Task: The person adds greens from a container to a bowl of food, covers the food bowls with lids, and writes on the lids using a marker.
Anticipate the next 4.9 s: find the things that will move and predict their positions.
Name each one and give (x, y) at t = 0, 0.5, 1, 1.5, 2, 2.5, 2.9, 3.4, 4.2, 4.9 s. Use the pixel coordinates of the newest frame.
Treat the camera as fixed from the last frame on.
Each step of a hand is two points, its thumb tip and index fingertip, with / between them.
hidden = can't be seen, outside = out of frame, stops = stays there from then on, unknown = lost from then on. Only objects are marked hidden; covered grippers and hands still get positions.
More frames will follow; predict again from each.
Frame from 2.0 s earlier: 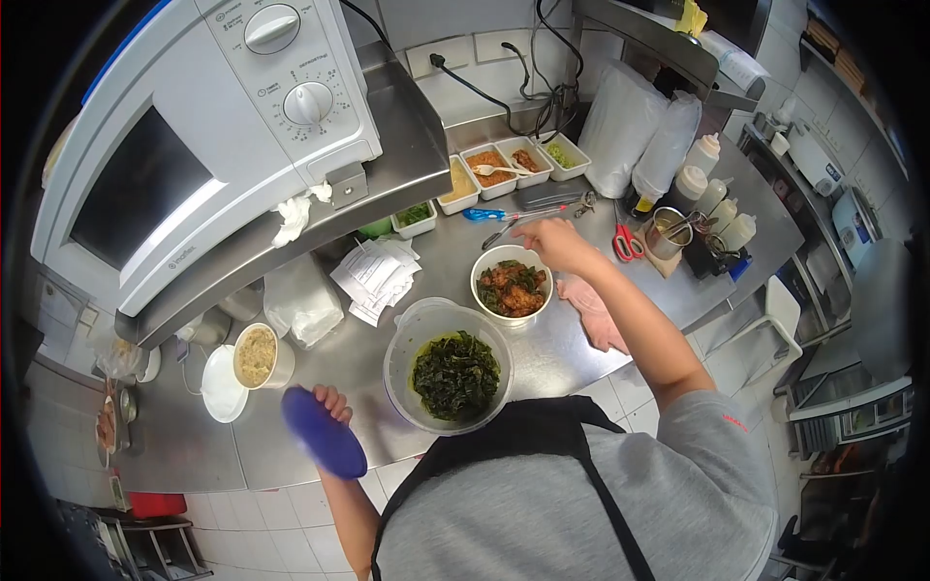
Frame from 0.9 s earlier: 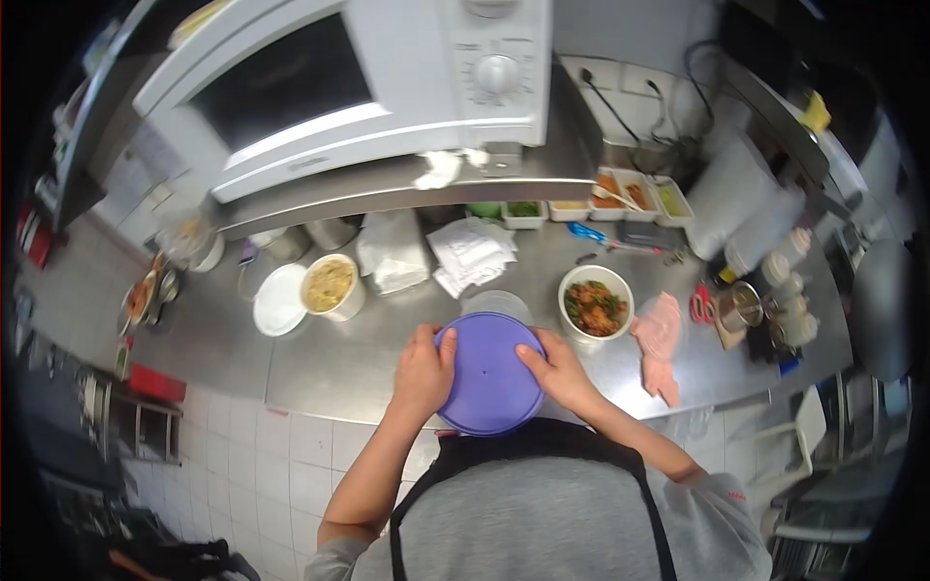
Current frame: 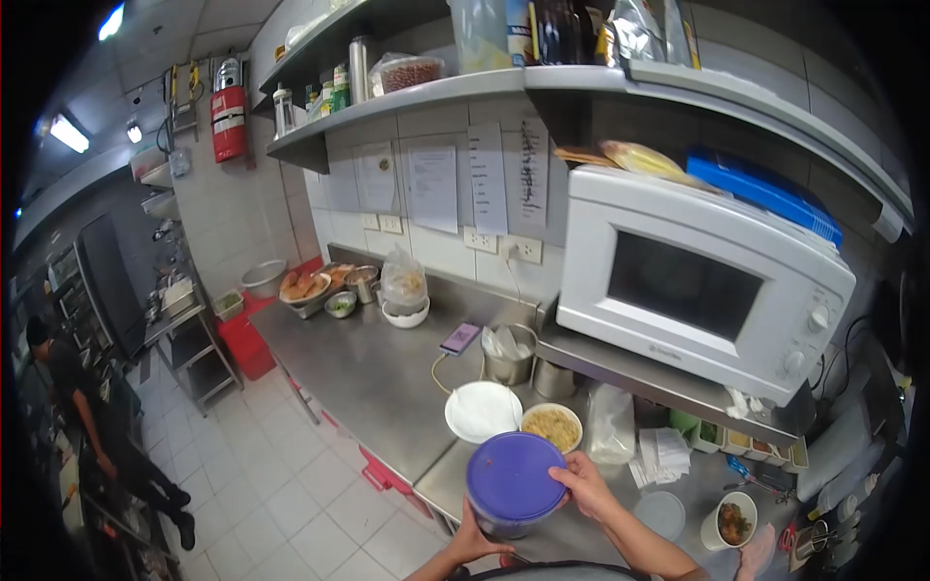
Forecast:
purple round lid: (516, 475) (297, 183) outside (398, 9) (435, 11) hidden hidden hidden hidden hidden
clear plastic tub of greens: (511, 523) (355, 212) (376, 32) (408, 36) (441, 39) hidden hidden hidden hidden hidden
translucent squeeze bottle of oil: (850, 523) (850, 523) (850, 523) (850, 523) (850, 523) (850, 523) (850, 523) (850, 523) hidden (791, 522)
left hand: (514, 543)/(473, 485) (374, 246)/(343, 225) (393, 32)/(336, 39) (413, 47)/(374, 52) (452, 58)/(441, 47) (429, 197)/(415, 159) (655, 506)/(670, 481) (723, 505)/(713, 498) (721, 504)/(711, 501) (716, 513)/(703, 504)
right hand: (550, 468)/(556, 462) (422, 361)/(432, 304) (525, 455)/(534, 442) (522, 463)/(528, 450) (523, 469)/(529, 459) (567, 510)/(575, 499) (714, 543)/(717, 533) (827, 537)/(834, 531) unknown

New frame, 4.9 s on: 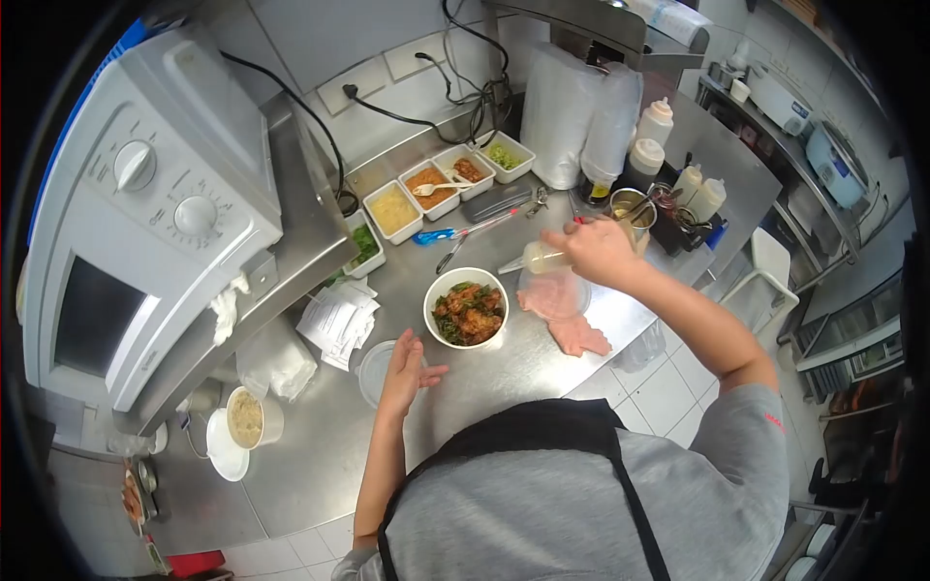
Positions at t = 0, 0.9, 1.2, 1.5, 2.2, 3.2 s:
clear round plastic lid: (378, 373) (398, 376) (389, 376) (391, 383) (465, 305) (466, 305)
translucent squeeze bottle of oil: (543, 257) (626, 166) (683, 121) (680, 154) (675, 164) (675, 164)
left hand: (417, 341)/(409, 331) (380, 357)/(369, 340) (365, 369)/(356, 362) (359, 372)/(355, 371) (424, 292)/(421, 288) (445, 274)/(446, 279)
right hand: (576, 253)/(553, 234) (617, 193)/(624, 151) (684, 137)/(694, 110) (672, 157)/(690, 141) (483, 274)/(481, 255) (473, 272)/(471, 273)

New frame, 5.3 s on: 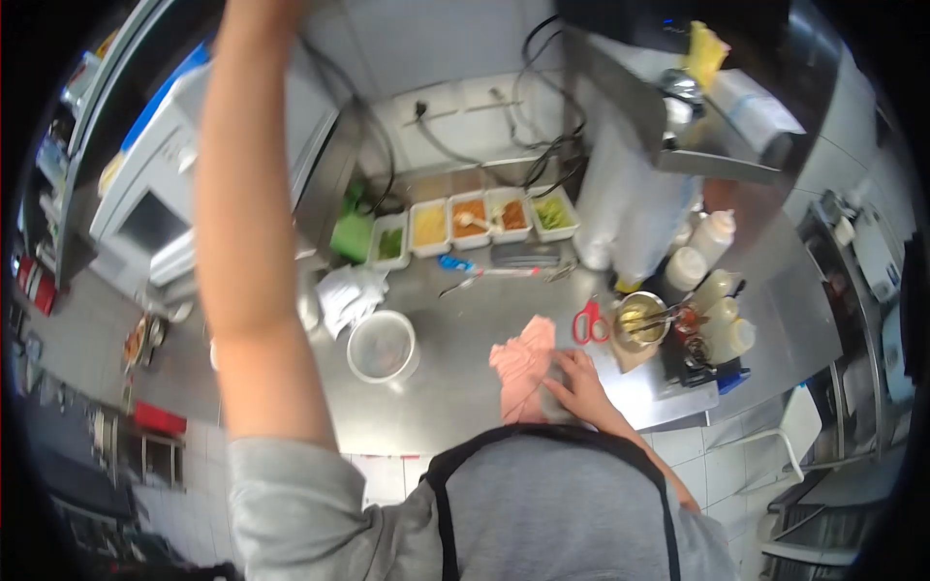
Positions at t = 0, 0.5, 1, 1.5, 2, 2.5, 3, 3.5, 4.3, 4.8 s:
white paper bowl of meat and greens: (382, 350) (382, 350) (382, 350) (382, 350) (382, 350) (382, 350) (382, 350) (382, 350) (463, 367) (644, 348)
clear round plastic lid: (381, 346) (381, 346) (381, 346) (381, 346) (381, 346) (381, 346) (381, 346) (381, 346) (471, 364) (661, 343)
strip of clear tape: hidden hidden hidden (742, 381) (757, 468) (746, 463) (642, 452) hidden hidden hidden

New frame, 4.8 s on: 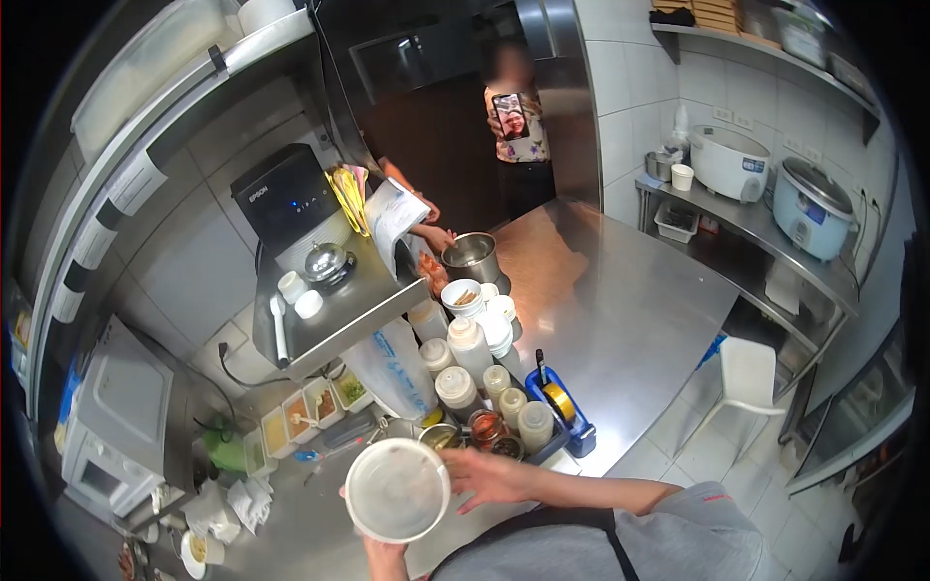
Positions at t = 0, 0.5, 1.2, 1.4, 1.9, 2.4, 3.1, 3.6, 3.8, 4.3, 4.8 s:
white paper bowl of meat and greens: (397, 494) (647, 352) stops
clear round plastic lid: (397, 489) (649, 349) stops
left hand: (377, 485)/(384, 471) (457, 451)/(462, 440) (568, 457)/(578, 453) (557, 456)/(570, 448) (532, 439)/(552, 424) (520, 434)/(539, 417) (520, 436)/(539, 418) (525, 438)/(544, 419) (526, 441)/(545, 422) (515, 460)/(534, 441) (486, 444)/(498, 445)
right hand: (462, 464)/(431, 461) (671, 338)/(655, 349) (575, 435)/(588, 405) (579, 428)/(588, 405) (577, 408)/(579, 404) (576, 410)/(578, 405) (575, 411)/(576, 404) (575, 413)/(574, 408) (576, 411)/(574, 407) stops

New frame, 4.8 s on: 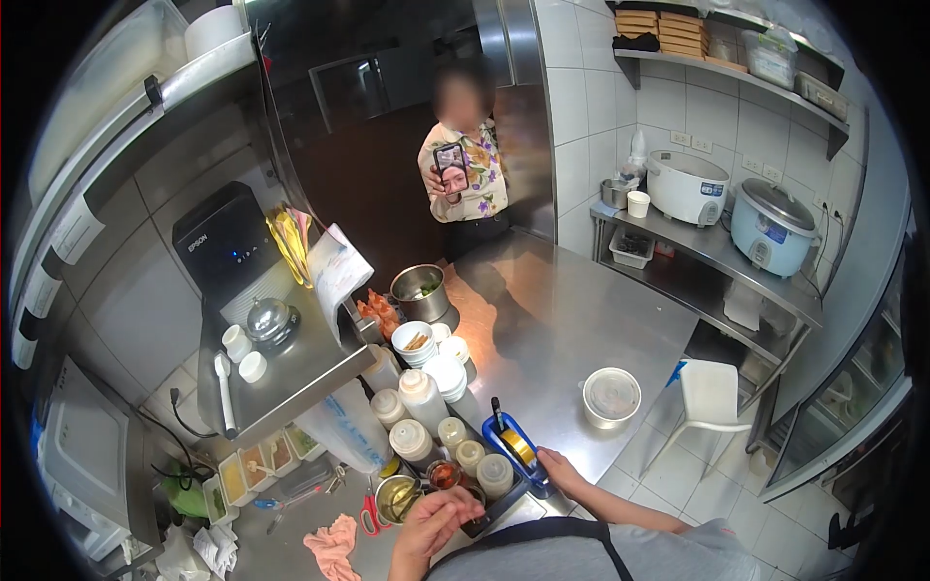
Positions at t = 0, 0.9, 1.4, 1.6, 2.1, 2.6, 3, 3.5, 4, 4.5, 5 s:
pink cloth: (333, 548) (327, 533) (356, 519) (445, 522) (435, 516) (314, 522) (322, 529) stops
left hand: (445, 508)/(458, 508) (323, 537)/(322, 542) (347, 541)/(340, 525) (423, 534)/(409, 518) (406, 530)/(404, 516) (311, 528)/(289, 511) (326, 518)/(307, 502) (345, 516)/(325, 498) (350, 502)/(335, 486) (352, 505)/(337, 490) (355, 511)/(344, 496)
right hand: (539, 451)/(533, 451) (547, 440)/(540, 440) (430, 518)/(411, 514) (422, 529)/(410, 523) (436, 521)/(419, 508) (452, 498)/(421, 474) (570, 421)/(546, 366) (603, 410)/(595, 431) (585, 407)/(582, 413) (571, 400)/(575, 432) (573, 425)/(561, 432)

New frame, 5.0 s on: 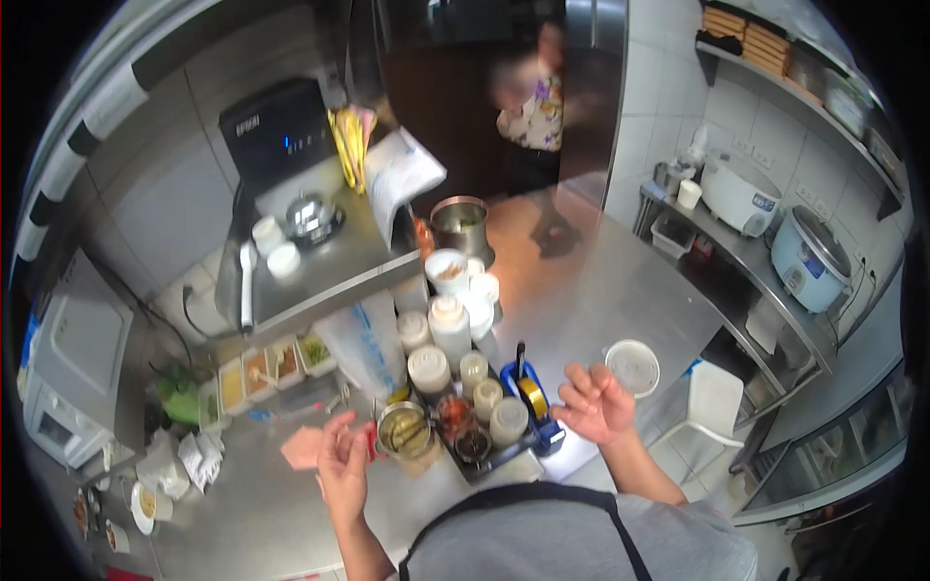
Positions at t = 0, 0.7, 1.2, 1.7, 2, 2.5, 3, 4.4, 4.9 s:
white paper bowl of meat and greens: (631, 370) (631, 370) (636, 383) (493, 459) (372, 453) (332, 482) (327, 492) (339, 515) (332, 517)
clear round plastic lid: (632, 367) (632, 367) (646, 383) (493, 458) (371, 451) (331, 479) (323, 491) (332, 513) (324, 516)
left hand: (362, 434)/(353, 416) (331, 449)/(350, 482) (368, 446)/(384, 478) (473, 467)/(455, 410) (329, 457)/(351, 440) (302, 480)/(311, 478) (295, 481)/(295, 477) (323, 523)/(326, 535) unknown
right hand: (617, 382)/(606, 386) (672, 357)/(680, 356) (660, 387)/(653, 383) (536, 426)/(523, 399) (712, 292)/(772, 238) (702, 224)/(753, 191) (645, 292)/(669, 266) (644, 367)/(661, 350) unknown

